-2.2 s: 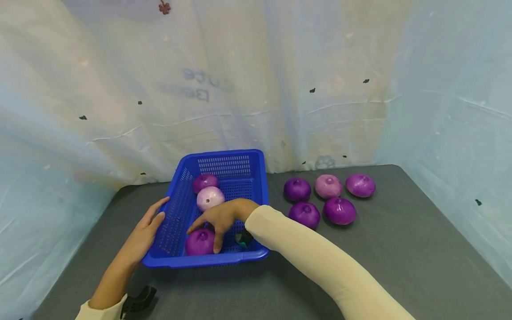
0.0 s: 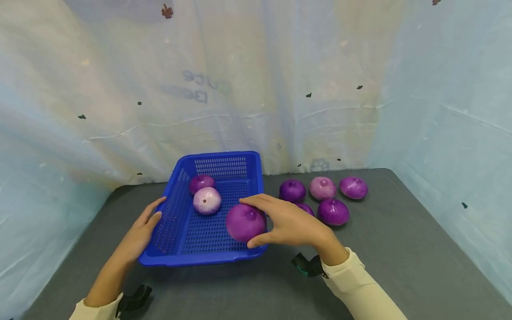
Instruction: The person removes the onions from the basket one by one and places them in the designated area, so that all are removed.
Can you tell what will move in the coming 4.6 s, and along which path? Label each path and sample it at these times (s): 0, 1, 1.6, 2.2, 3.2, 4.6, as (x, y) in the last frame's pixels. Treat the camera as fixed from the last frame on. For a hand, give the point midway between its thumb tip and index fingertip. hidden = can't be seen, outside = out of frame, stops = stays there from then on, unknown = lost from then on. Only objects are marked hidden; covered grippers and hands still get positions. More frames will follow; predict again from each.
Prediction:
purple onion: (246, 223) (277, 205) (310, 190) (324, 185) (349, 194) (366, 207)
right hand: (239, 223) (272, 206) (306, 190) (320, 186) (346, 195) (363, 205)

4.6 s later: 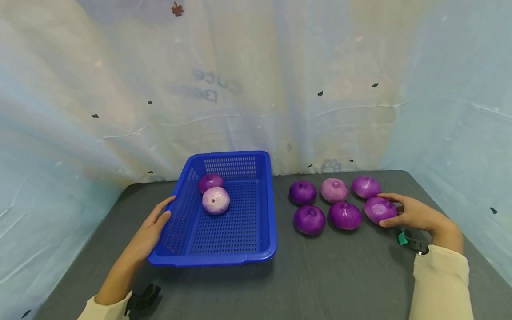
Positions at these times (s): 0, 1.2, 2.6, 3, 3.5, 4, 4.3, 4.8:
purple onion with pale underside: (216, 201) (216, 201) (216, 200) (214, 207) (213, 225) (204, 213) (207, 213) (220, 223)
right hand: (377, 209) (347, 186) (215, 201) (211, 209) (210, 221) (220, 218) (209, 216) (212, 228)

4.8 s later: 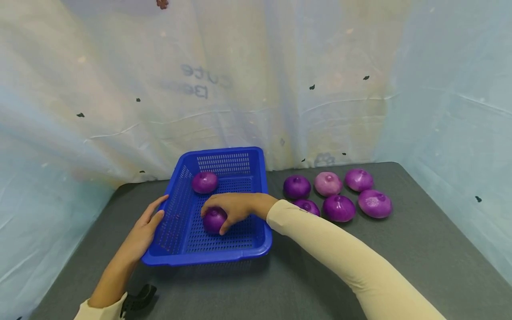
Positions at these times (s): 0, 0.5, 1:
right hand: (206, 226) (205, 220) (204, 213)

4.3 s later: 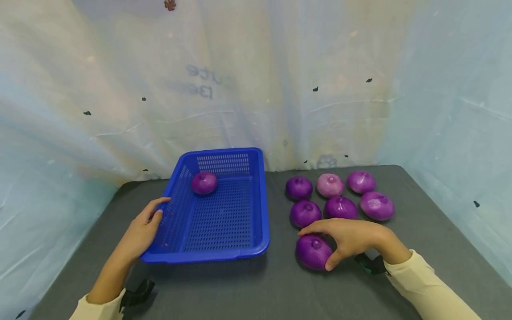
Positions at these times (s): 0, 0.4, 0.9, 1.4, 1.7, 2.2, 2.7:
right hand: (310, 253) (310, 250) (313, 249) (312, 245) (315, 242) (290, 218) (236, 190)

